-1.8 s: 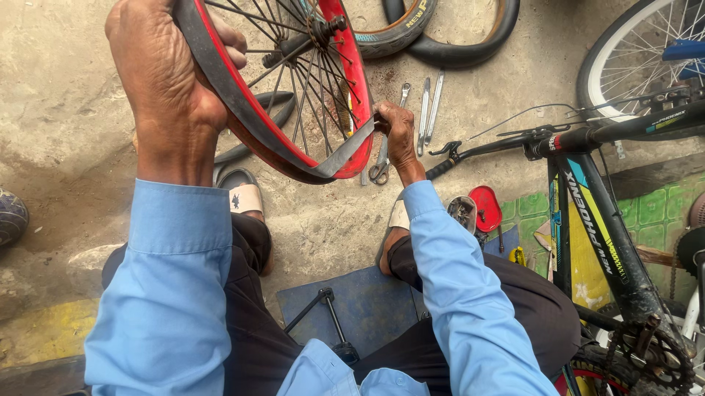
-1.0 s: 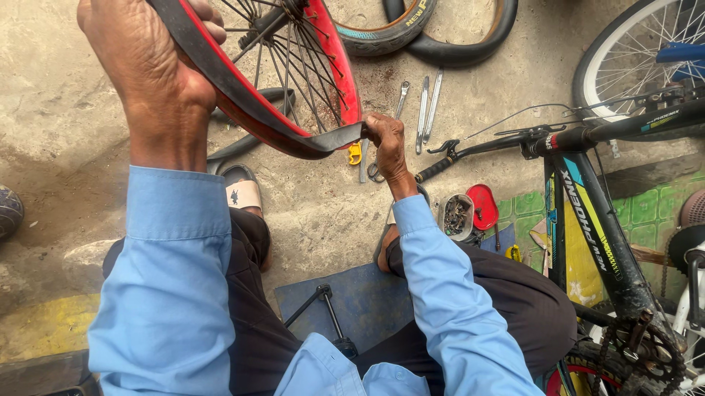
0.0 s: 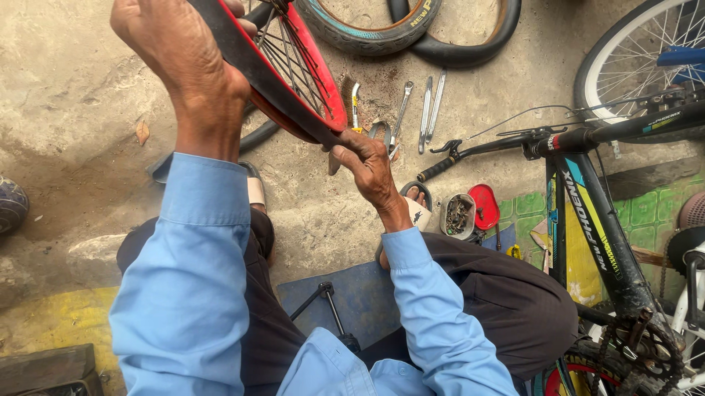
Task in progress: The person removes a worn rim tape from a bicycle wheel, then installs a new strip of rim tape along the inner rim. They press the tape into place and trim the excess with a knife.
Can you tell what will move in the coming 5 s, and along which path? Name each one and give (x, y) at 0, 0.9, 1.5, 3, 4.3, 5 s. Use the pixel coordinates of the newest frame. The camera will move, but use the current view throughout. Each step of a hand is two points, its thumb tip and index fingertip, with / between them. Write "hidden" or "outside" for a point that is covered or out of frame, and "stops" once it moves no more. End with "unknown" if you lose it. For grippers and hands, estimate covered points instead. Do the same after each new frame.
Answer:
red spoked bicycle wheel: (275, 44) (306, 44) (330, 55) (398, 132) (360, 142) (363, 149)
dark gray rubber rim tape: (260, 75) (307, 46) (330, 57) (399, 133) (364, 143) (372, 144)
left hand: outside (286, 3)/(309, 9) (326, 38)/(341, 63) (388, 121)/(384, 130) (356, 148)/(359, 156) (369, 162)/(365, 162)
right hand: (336, 151)/(325, 148) (333, 155)/(331, 164) (350, 166)/(346, 174) (400, 147)/(396, 137) (380, 159)/(384, 148) (385, 158)/(382, 147)

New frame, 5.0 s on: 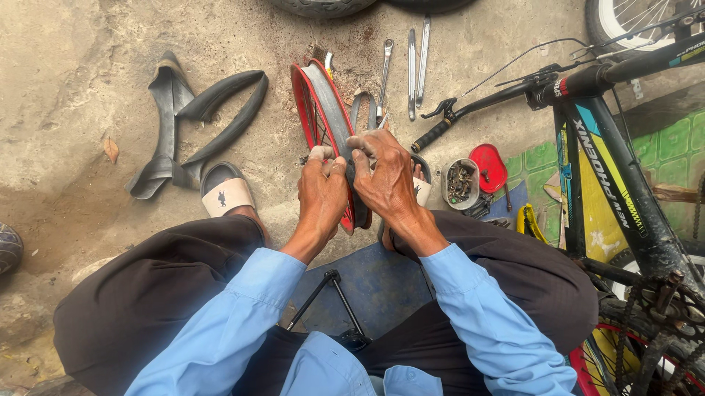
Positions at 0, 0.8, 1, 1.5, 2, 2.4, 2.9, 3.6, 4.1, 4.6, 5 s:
left hand: (341, 159)/(338, 157) (336, 155)/(330, 160) (336, 154)/(331, 158) (330, 146)/(332, 154) (334, 149)/(335, 155) (334, 150)/(334, 156) (331, 156)/(336, 155) (333, 152)/(329, 159) (335, 154)/(331, 160) (338, 161)/(332, 155) (342, 161)/(332, 158)
right hand: (358, 153)/(352, 140) (368, 144)/(360, 134) (376, 134)/(372, 130) (344, 175)/(348, 163) (349, 175)/(357, 171) (347, 171)/(358, 168) (345, 167)/(359, 157) (347, 162)/(352, 153) (347, 158)/(347, 153) stops

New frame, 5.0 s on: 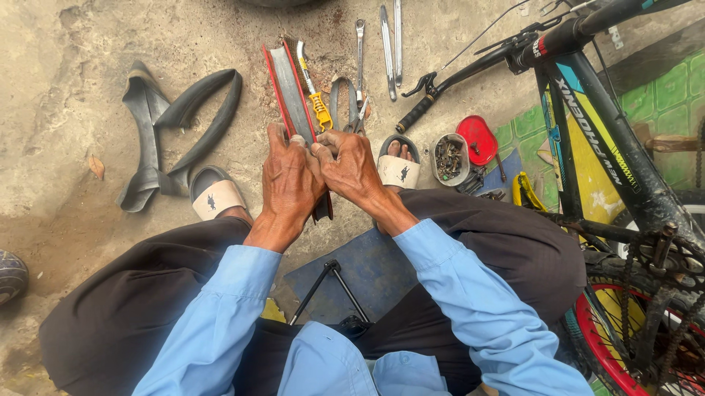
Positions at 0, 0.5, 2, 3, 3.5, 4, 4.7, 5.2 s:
red spoked bicycle wheel: (298, 130) (304, 129) (301, 132) (283, 121) (280, 116) (272, 110) stops
dark gray rubber rim tape: (300, 125) (307, 125) (304, 130) (283, 119) (282, 115) (272, 108) (277, 102) (275, 102)
left hand: (312, 151)/(302, 149) (320, 162)/(308, 148) (304, 146)/(297, 158) (275, 122)/(273, 126) (280, 120)/(289, 125) (275, 114)/(284, 118) (287, 117)/(291, 115) (287, 118)/(293, 120)
right hand: (315, 145)/(318, 140) (317, 147)/(323, 146) (317, 153)/(324, 148) (312, 153)/(315, 147) (308, 145)/(310, 135) (313, 157)/(317, 147) (322, 152)/(328, 151) (323, 159)/(330, 155)

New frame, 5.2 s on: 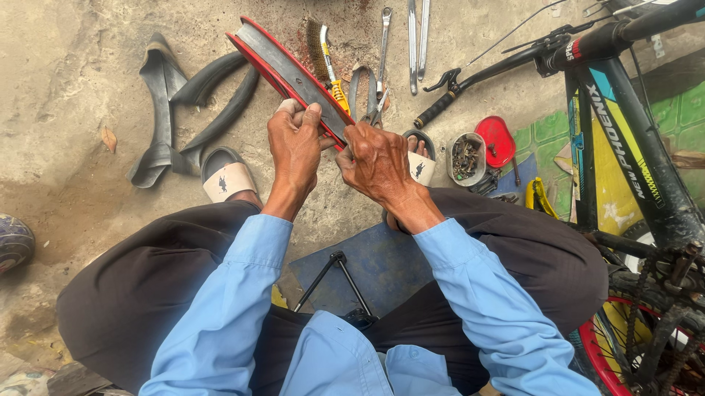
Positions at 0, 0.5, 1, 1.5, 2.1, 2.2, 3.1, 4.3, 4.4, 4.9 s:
red spoked bicycle wheel: (298, 92) (289, 93) (288, 89) (315, 106) (289, 100) (288, 101) (290, 104) (285, 99) stops
dark gray rubber rim tape: (304, 87) (291, 90) (291, 87) (320, 104) (290, 99) (288, 100) (290, 104) (286, 97) stops
left hand: (315, 104)/(320, 107) (295, 95)/(301, 97) (286, 86)/(287, 84) (322, 109)/(327, 118) (294, 103)/(298, 101) (293, 103)/(297, 103) (282, 101)/(285, 104) (291, 100)/(277, 92) (299, 103)/(271, 89) (299, 107)/(280, 91)
right hand: (347, 149)/(356, 146) (352, 141)/(353, 140) (353, 138)/(351, 124) (347, 124)/(347, 113) (347, 138)/(344, 122) (349, 136)/(347, 123) (379, 110)/(375, 108) (356, 127)/(362, 130) (355, 126)/(362, 128) (364, 138)/(367, 127)

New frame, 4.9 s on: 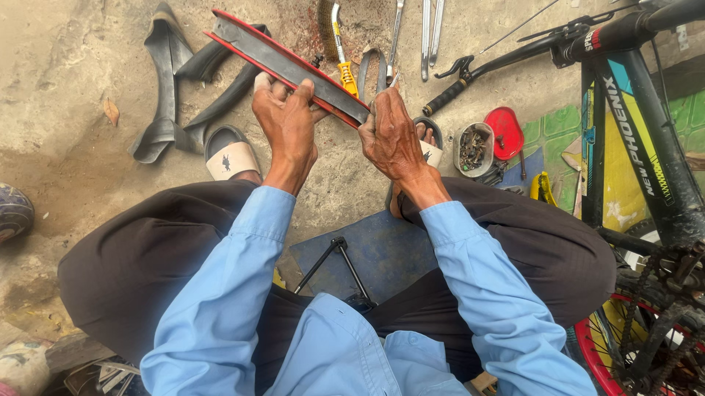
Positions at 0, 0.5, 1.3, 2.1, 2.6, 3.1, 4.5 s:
red spoked bicycle wheel: (293, 73) (291, 76) (295, 66) (333, 95) (304, 86) stops
dark gray rubber rim tape: (294, 72) (292, 73) (296, 64) (337, 92) (306, 85) stops
left hand: (308, 84)/(289, 67) (300, 77)/(288, 61) (307, 77)/(295, 54) (342, 92)/(325, 94) (298, 77)/(299, 81) (296, 76)/(296, 83) (292, 73)/(297, 82)
right hand: (373, 120)/(377, 109) (365, 125)/(368, 116) (342, 129)/(341, 108) (353, 101)/(347, 91) (360, 128)/(359, 122) (359, 120)/(361, 111) (367, 114)/(373, 112)

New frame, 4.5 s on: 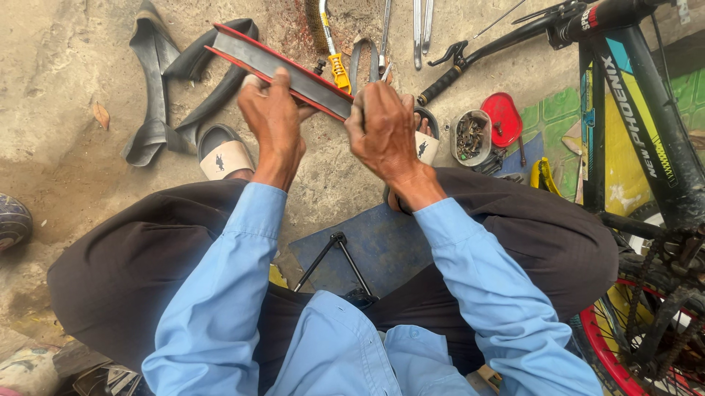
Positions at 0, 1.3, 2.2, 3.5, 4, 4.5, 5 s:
red spoked bicycle wheel: (287, 77) (277, 68) (281, 68) (278, 73) (272, 73) stops
dark gray rubber rim tape: (289, 75) (278, 67) (281, 67) (279, 72) (273, 68) stops
left hand: (278, 66)/(283, 75) (307, 83)/(300, 80) (315, 87)/(310, 86) (294, 78)/(284, 73) (285, 73)/(274, 72) (281, 74)/(272, 77) (276, 70)/(267, 70)
right hand: (356, 105)/(363, 103) (339, 109)/(337, 89) (345, 113)/(358, 95) (354, 93)/(353, 79) (350, 99)/(350, 87) (357, 98)/(358, 90) (346, 99)/(351, 90)

